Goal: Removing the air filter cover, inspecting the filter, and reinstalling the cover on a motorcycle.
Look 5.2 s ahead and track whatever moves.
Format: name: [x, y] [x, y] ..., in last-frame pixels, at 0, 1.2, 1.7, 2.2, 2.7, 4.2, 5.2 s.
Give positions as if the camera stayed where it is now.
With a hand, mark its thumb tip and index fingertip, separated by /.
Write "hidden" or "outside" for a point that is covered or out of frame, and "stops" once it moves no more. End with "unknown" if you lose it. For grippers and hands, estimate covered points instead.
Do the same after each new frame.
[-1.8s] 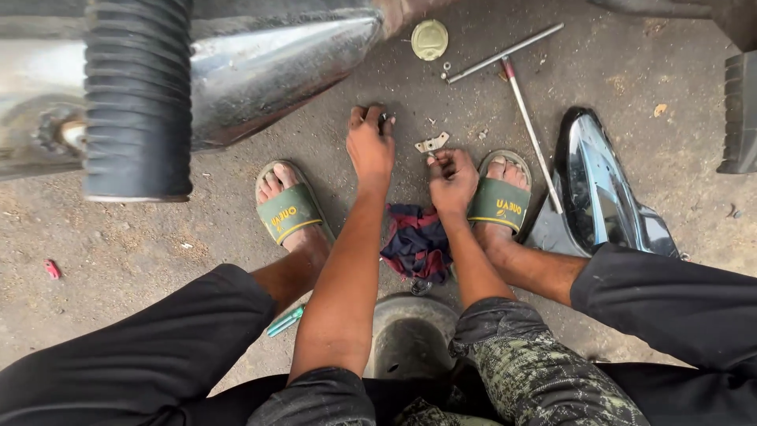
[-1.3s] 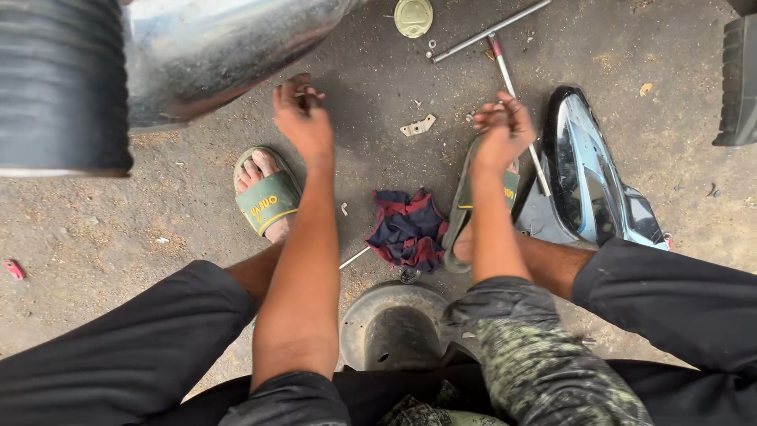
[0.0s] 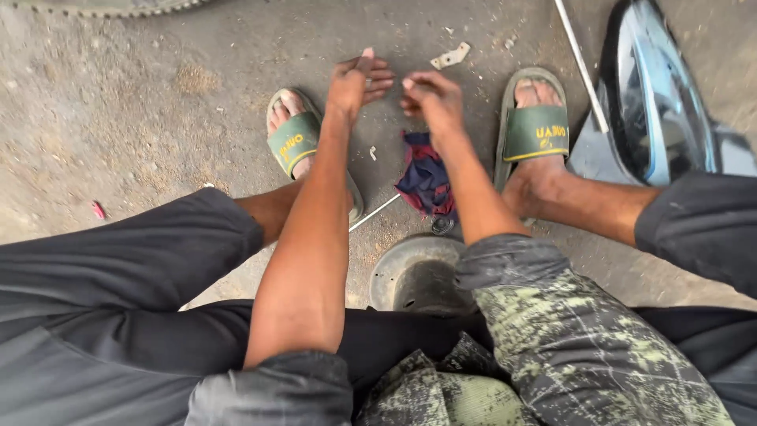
red and navy rag: [426, 178] [426, 178] [490, 52] [438, 56] [408, 59] [380, 118] [380, 118]
left hand: [370, 50]/[383, 62] [338, 33]/outside [453, 56]/[452, 49] unknown
right hand: [410, 82]/[411, 76] outside unknown

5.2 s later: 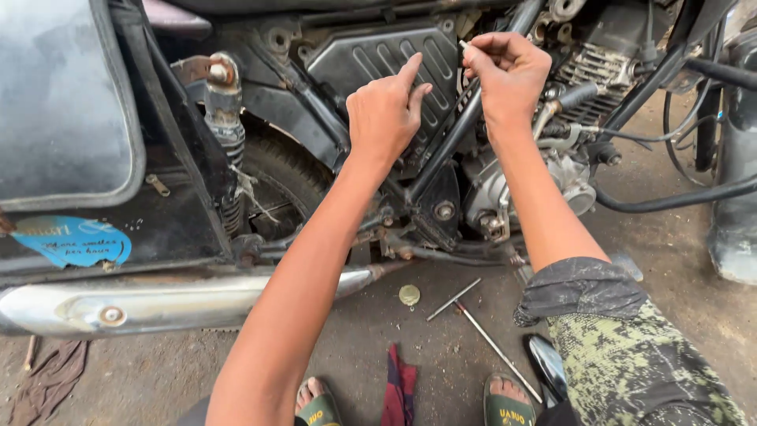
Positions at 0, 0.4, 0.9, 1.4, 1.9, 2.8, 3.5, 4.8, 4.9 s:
small metal bolt: [462, 44] [447, 33] [434, 35] [433, 35] [433, 35] [432, 35] [430, 36] stops
left hand: [427, 86]/[418, 60] [425, 78]/[426, 39] [404, 85]/[420, 47] [404, 91]/[422, 50] [403, 90]/[421, 50] [403, 88]/[418, 52] stops
right hand: [467, 51]/[470, 44] [452, 35]/[465, 31] [445, 40]/[447, 29] [446, 43]/[444, 33] [445, 42]/[445, 35] [442, 48]/[445, 40] [437, 42]/[448, 41] [436, 40]/[440, 37] [434, 38]/[448, 41]

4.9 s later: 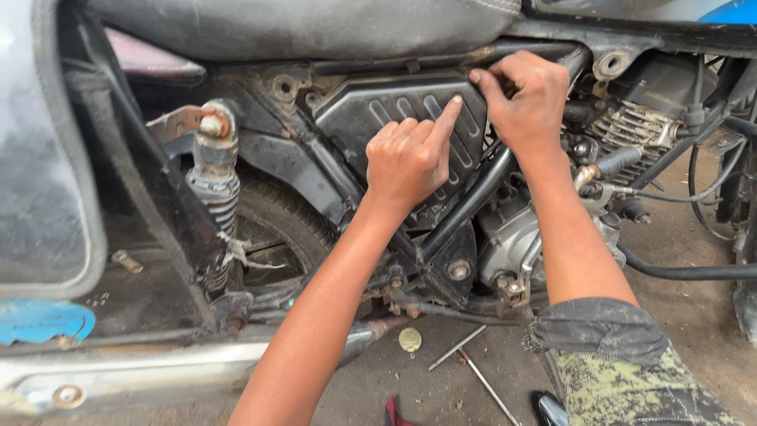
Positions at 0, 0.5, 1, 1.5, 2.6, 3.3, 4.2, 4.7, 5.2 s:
small metal bolt: hidden hidden hidden [459, 227] [416, 221] [420, 211] hidden hidden hidden
left hand: [440, 130]/[457, 95] [421, 130]/[435, 156] [421, 186]/[430, 202] [377, 172]/[354, 161] [395, 174]/[378, 168] [386, 178]/[391, 161] [381, 172]/[386, 164] [382, 171]/[390, 165] [386, 173]/[394, 161]
right hand: [476, 73]/[492, 79] [436, 182]/[432, 167] [434, 237]/[420, 226] [455, 230]/[450, 216] [417, 218]/[424, 225] [425, 214]/[428, 209] [422, 212]/[424, 214] [428, 208]/[427, 205] [424, 210]/[436, 199]

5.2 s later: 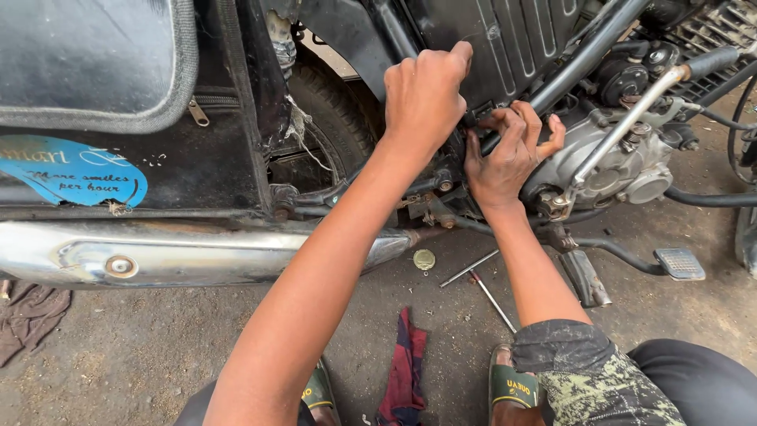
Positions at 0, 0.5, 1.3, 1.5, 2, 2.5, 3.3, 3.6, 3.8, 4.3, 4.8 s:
left hand: [443, 79]/[456, 64] [443, 79]/[456, 66] [440, 82]/[456, 71] [439, 82]/[455, 71] [440, 83]/[455, 72] [437, 87]/[455, 78] [443, 88]/[455, 79] [441, 90]/[454, 84] [441, 91]/[454, 82] [471, 94]/[463, 89] [469, 167]/[461, 191]
right hand: [474, 129]/[495, 114] [479, 129]/[527, 80] [480, 128]/[517, 83] [480, 128]/[515, 79] [476, 129]/[511, 81] [478, 132]/[516, 85] [476, 131]/[515, 87] [473, 132]/[510, 87] [473, 130]/[508, 86] [474, 133]/[505, 84] [466, 218]/[469, 205]

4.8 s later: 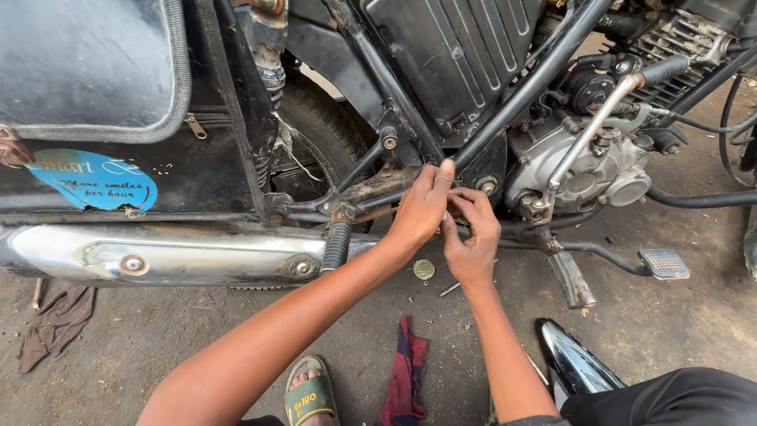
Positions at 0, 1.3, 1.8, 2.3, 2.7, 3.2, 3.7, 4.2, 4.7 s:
small metal bolt: hidden [415, 33] [365, 6] hidden hidden hidden hidden outside outside
left hand: [449, 164]/[446, 188] [407, 85]/[379, 27] [393, 76]/[380, 48] [395, 73]/[377, 43] [404, 71]/[372, 35] [393, 67]/[374, 31] [388, 68]/[381, 36] [389, 66]/[376, 28] [393, 63]/[372, 23]
right hand: [449, 211]/[451, 198] [420, 32]/[424, 16] [373, 3]/[377, 1] [368, 3]/[371, 3] outside outside outside outside [408, 23]/outside

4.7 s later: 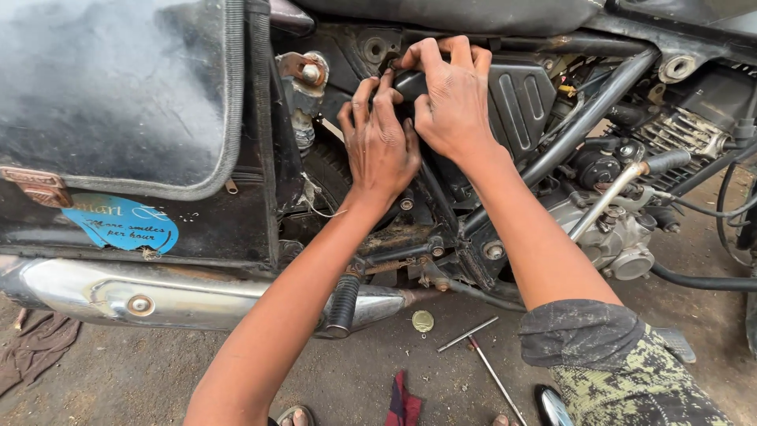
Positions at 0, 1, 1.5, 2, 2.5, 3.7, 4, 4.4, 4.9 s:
small metal bolt: [549, 63] [549, 63] [549, 63] [549, 63] [549, 63] [553, 78] [555, 73] stops
right hand: [427, 95]/[410, 63] [424, 102]/[414, 67] [421, 100]/[412, 66] [424, 101]/[412, 65] [425, 102]/[416, 66] [558, 81]/[561, 71] [559, 81]/[561, 70] [555, 78]/[560, 74] [553, 77]/[562, 75]

